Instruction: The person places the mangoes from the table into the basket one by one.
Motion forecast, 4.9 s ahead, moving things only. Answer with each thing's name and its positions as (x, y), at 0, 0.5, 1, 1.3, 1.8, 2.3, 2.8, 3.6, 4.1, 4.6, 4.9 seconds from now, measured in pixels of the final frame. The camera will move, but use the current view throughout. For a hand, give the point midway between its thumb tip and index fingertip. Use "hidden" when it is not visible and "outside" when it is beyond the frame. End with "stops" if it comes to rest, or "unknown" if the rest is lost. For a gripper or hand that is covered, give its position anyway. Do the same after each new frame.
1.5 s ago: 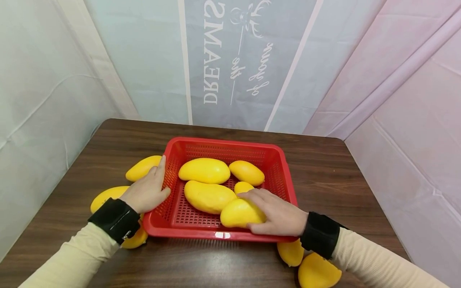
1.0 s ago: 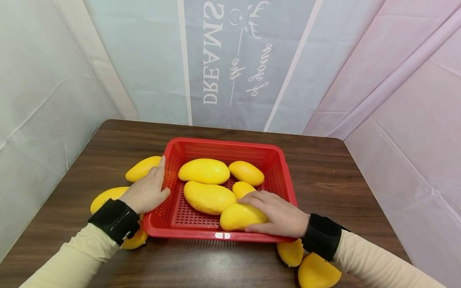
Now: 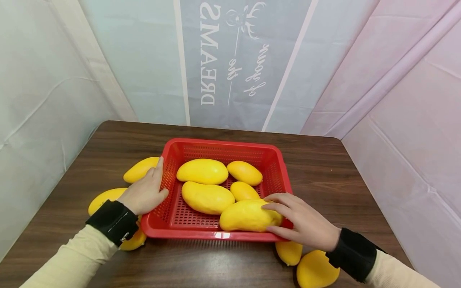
small yellow mango: (317, 270) (317, 270) (317, 270) (317, 270) (316, 272) (317, 269) (319, 261) (316, 240) (297, 223) (281, 212) (272, 202)
right hand: (269, 223) (291, 240) (307, 265) (310, 276) (307, 279) (310, 276) (311, 266) (308, 243) (291, 225) (274, 215) (266, 205)

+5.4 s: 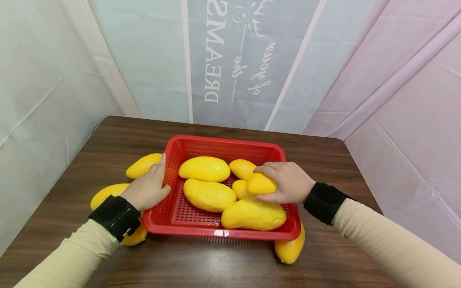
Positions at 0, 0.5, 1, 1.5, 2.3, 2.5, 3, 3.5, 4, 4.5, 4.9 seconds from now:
small yellow mango: (264, 183) (248, 167) (244, 169) (240, 170) (236, 173) (236, 174) (236, 176) (236, 176) (240, 176) stops
right hand: (259, 186) (244, 171) (240, 171) (235, 173) (232, 176) (232, 177) (233, 181) (234, 183) (234, 194) (239, 215) (247, 229)

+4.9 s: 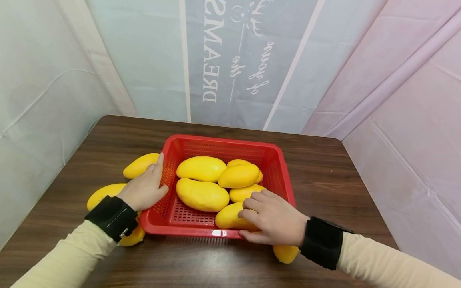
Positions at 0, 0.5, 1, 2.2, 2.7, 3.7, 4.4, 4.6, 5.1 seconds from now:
small yellow mango: (286, 250) (286, 250) (286, 250) (286, 250) (288, 247) (287, 249) (302, 233) (307, 225) (312, 202)
right hand: (245, 229) (264, 241) (283, 250) (293, 245) (284, 250) (278, 253) (295, 238) (301, 230) (307, 205)

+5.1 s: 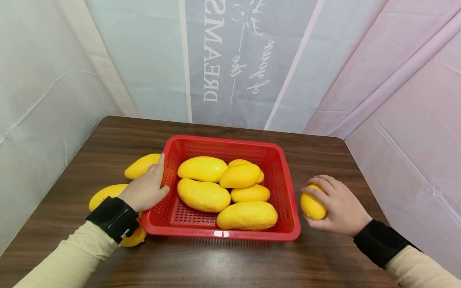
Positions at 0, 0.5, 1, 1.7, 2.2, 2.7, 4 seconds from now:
small yellow mango: (314, 202) (294, 194) (277, 187) (268, 188) (267, 186) stops
right hand: (309, 205) (288, 197) (272, 193) (264, 195) (263, 192) (264, 187) (291, 166)

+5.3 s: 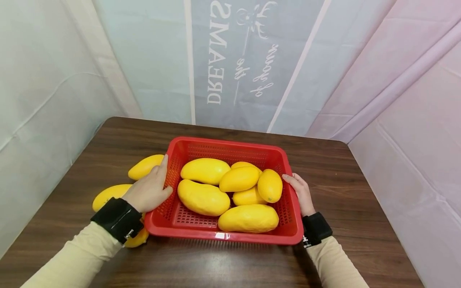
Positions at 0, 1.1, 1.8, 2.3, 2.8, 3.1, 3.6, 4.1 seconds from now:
smooth oval yellow mango: (112, 197) (112, 197) (112, 197) (123, 196) (122, 193) (117, 189) (120, 178) (147, 181)
left hand: (171, 172) (132, 175) (128, 191) (130, 192) (127, 192) (122, 187) (127, 175) (153, 179)

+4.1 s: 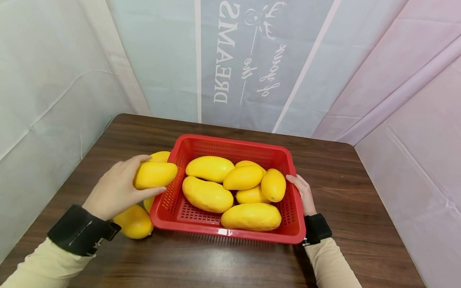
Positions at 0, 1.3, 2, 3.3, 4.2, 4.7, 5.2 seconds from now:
smooth oval yellow mango: (154, 175) (195, 205) (195, 207) stops
left hand: (159, 174) (202, 209) (202, 210) (160, 190) (149, 212) (146, 226) (142, 230)

